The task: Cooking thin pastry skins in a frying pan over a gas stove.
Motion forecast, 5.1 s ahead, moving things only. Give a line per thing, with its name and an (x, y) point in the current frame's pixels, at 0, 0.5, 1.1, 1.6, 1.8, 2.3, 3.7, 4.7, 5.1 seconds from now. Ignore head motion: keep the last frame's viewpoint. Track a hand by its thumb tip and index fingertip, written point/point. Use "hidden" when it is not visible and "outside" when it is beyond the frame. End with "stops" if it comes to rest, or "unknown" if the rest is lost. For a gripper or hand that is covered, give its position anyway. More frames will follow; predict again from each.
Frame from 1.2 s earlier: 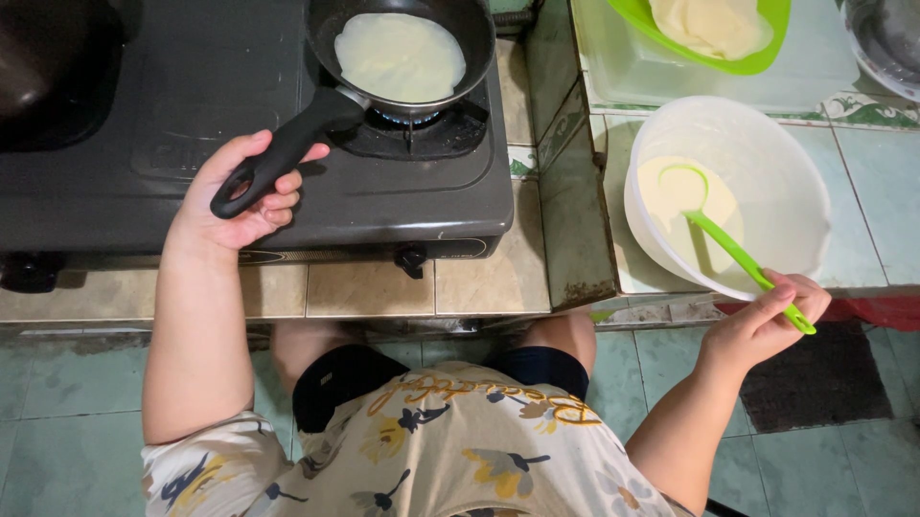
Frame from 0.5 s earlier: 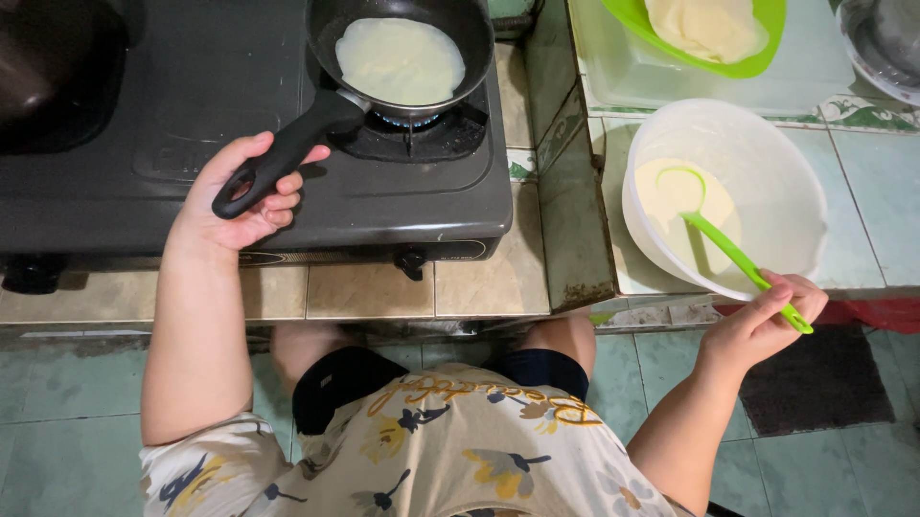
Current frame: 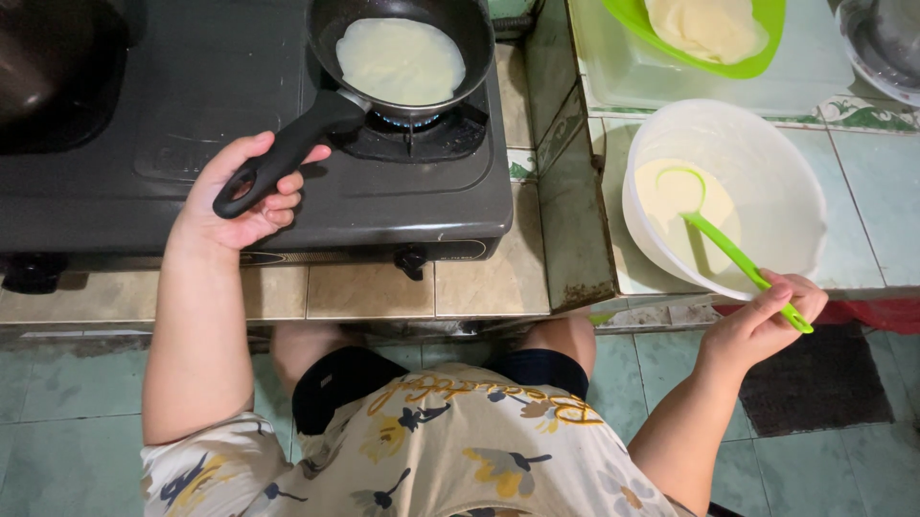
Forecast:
left hand: (263, 136)/(323, 154) (262, 136)/(321, 154) (263, 138)/(323, 156) (264, 145)/(323, 160) (263, 146)/(322, 161) (268, 151)/(324, 163) (314, 193)/(328, 216) (335, 190)/(339, 216) (351, 180)/(353, 207)

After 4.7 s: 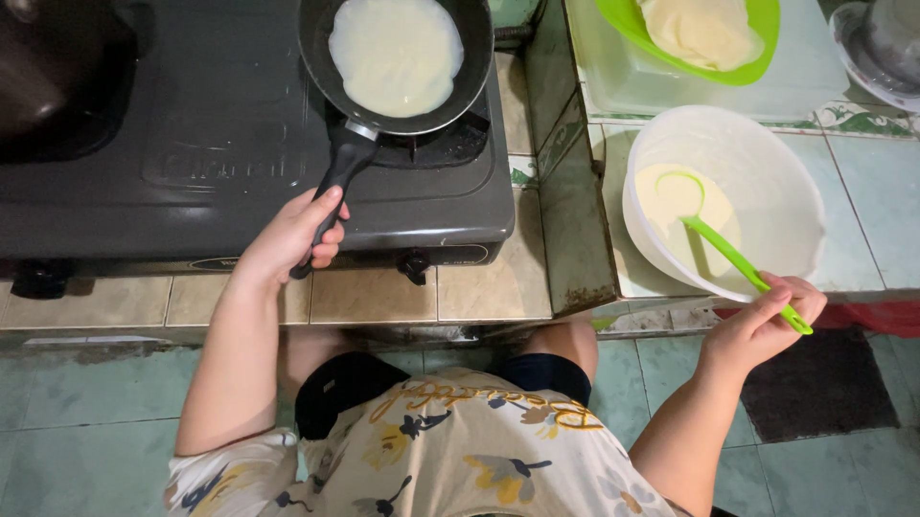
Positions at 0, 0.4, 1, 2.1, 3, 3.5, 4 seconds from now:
left hand: (337, 189)/(341, 215) (353, 180)/(354, 206) stops

